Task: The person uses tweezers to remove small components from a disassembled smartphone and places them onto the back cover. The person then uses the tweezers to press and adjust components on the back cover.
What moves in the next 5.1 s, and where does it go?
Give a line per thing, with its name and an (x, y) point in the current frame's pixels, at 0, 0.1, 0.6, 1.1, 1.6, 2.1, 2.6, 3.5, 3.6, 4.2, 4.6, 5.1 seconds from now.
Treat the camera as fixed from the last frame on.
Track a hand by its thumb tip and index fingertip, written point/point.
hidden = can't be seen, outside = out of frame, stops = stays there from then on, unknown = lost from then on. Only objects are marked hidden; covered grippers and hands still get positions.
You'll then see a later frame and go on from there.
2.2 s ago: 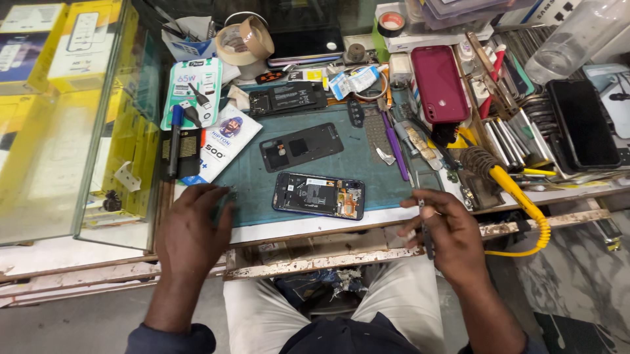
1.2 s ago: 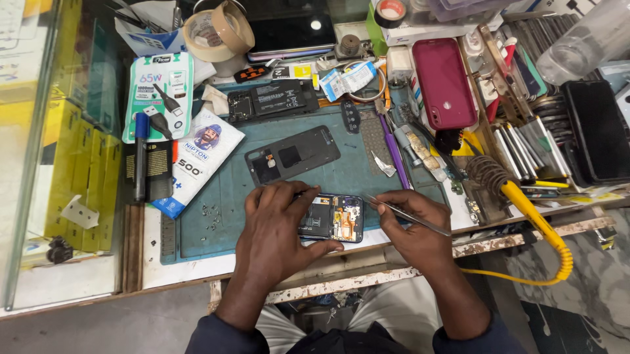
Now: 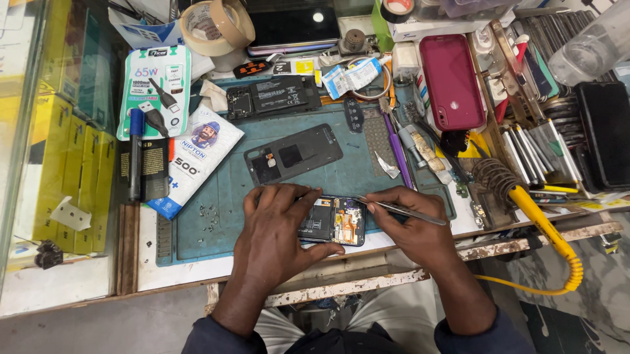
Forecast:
metal tweezers: (401, 210) (401, 211) (401, 208) (396, 207) (390, 208) (377, 205) (381, 205) (408, 212) (408, 212) (408, 217) (402, 230) (413, 221)
left hand: (341, 253)/(315, 192) (341, 253)/(315, 192) (342, 253)/(315, 193) (340, 254)/(314, 192) (337, 258)/(313, 193) (337, 260)/(299, 165) (337, 260)/(300, 166) (338, 262)/(305, 173) (339, 262)/(304, 173) (337, 258)/(312, 189) stops
right hand: (373, 209)/(370, 199) (371, 209)/(369, 197) (372, 206)/(369, 196) (369, 206)/(369, 197) (361, 206)/(359, 196) (348, 204)/(347, 193) (352, 203)/(351, 195) (379, 208)/(380, 199) (377, 208)/(380, 201) (379, 209)/(379, 201) (374, 216)/(376, 208) (381, 210)/(382, 203)

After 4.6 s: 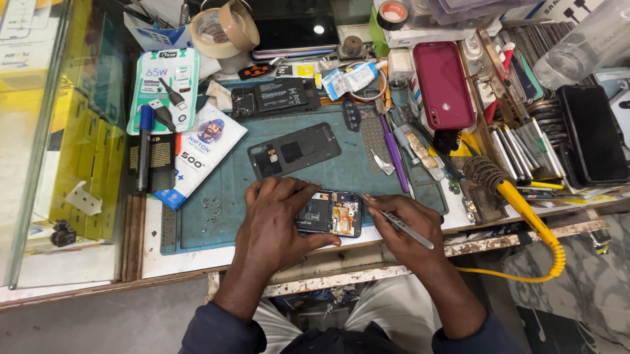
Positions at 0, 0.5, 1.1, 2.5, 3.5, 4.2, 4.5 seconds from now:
metal tweezers: (399, 223) (410, 215) (398, 216) (405, 201) (403, 207) stops
right hand: (373, 210)/(374, 202) (379, 204)/(380, 198) (372, 206)/(374, 199) (389, 182)/(387, 181) (381, 202)/(378, 191) (382, 205)/(380, 196) (379, 204)/(378, 197)

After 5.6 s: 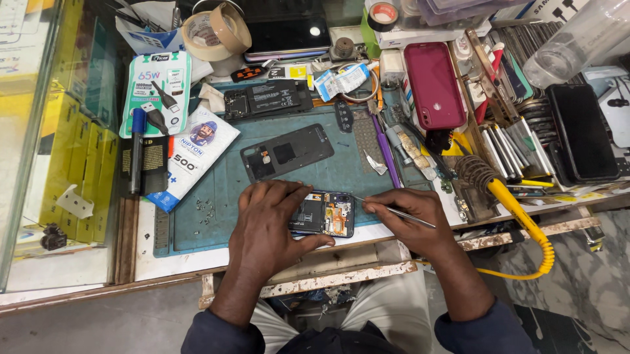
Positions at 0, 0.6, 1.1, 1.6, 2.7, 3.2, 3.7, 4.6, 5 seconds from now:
metal tweezers: (397, 211) (398, 211) (398, 209) (396, 211) (394, 258) (434, 258) (422, 257) (399, 247) (413, 212)
left hand: (331, 244)/(308, 188) (331, 245)/(308, 189) (330, 244)/(308, 188) (330, 244)/(308, 188) (341, 268)/(337, 247) (239, 243)/(246, 246) (303, 247)/(302, 190) (319, 237)/(304, 185) (317, 235)/(303, 188)
right hand: (373, 209)/(371, 202) (374, 208)/(372, 200) (374, 206)/(372, 199) (374, 207)/(372, 201) (375, 260)/(373, 253) (421, 247)/(407, 243) (406, 249)/(400, 230) (376, 234)/(375, 221) (387, 210)/(391, 193)

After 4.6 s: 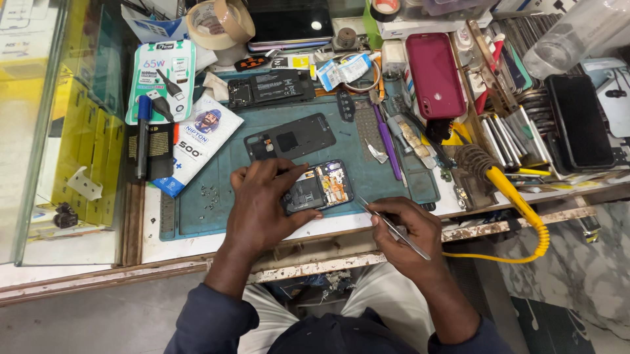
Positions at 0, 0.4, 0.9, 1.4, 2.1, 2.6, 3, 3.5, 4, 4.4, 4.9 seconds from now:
metal tweezers: (396, 230) (411, 197) (390, 170) (378, 169) (366, 156) (371, 158) (379, 166) (414, 175) (395, 183) (391, 193) (388, 212)
right hand: (374, 218)/(373, 205) (385, 195)/(389, 179) (376, 170)/(377, 177) (363, 169)/(366, 176) (347, 166)/(360, 176) (353, 168)/(361, 178) (365, 166)/(371, 176) (389, 175)/(389, 179) (372, 187)/(378, 181) (369, 194)/(371, 193) (359, 203)/(368, 198)

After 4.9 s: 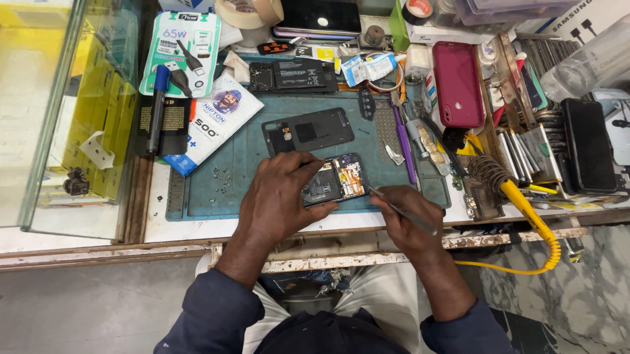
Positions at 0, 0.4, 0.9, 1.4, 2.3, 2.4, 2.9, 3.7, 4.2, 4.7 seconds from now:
metal tweezers: (404, 211) (411, 218) (422, 214) (411, 255) (415, 223) (416, 221) (412, 213) (401, 219) (415, 210) (417, 210)
left hand: (331, 209)/(321, 163) (331, 211)/(319, 165) (338, 212)/(325, 164) (348, 251)/(339, 246) (341, 207)/(325, 156) (344, 204)/(325, 155) stops
right hand: (375, 199)/(384, 195) (381, 198)/(392, 196) (400, 204)/(398, 199) (383, 257)/(382, 246) (390, 208)/(392, 198) (390, 204)/(393, 195) (388, 197)/(391, 187) (383, 196)/(384, 186) (392, 195)/(399, 181) (392, 195)/(394, 186)

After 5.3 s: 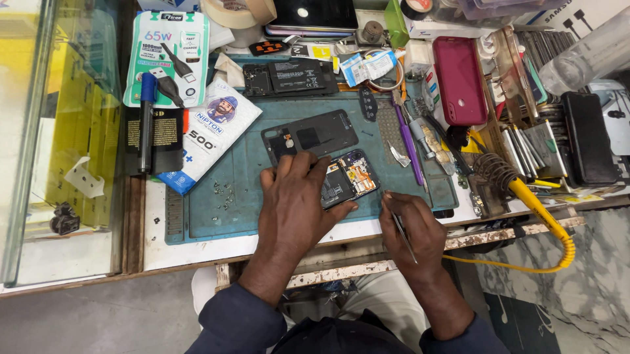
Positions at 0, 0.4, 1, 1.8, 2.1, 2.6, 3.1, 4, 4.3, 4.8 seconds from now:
metal tweezers: (402, 231) (402, 232) (414, 227) (405, 227) (409, 223) (413, 224) (406, 225) (401, 202) (391, 200) (415, 195)
right hand: (383, 207)/(387, 198) (384, 206)/(386, 196) (390, 203)/(396, 197) (389, 208)/(387, 195) (389, 203)/(391, 196) (389, 199)/(394, 198) (386, 202)/(390, 194) (382, 186)/(383, 181) (380, 188)/(387, 183) (396, 179)/(404, 173)

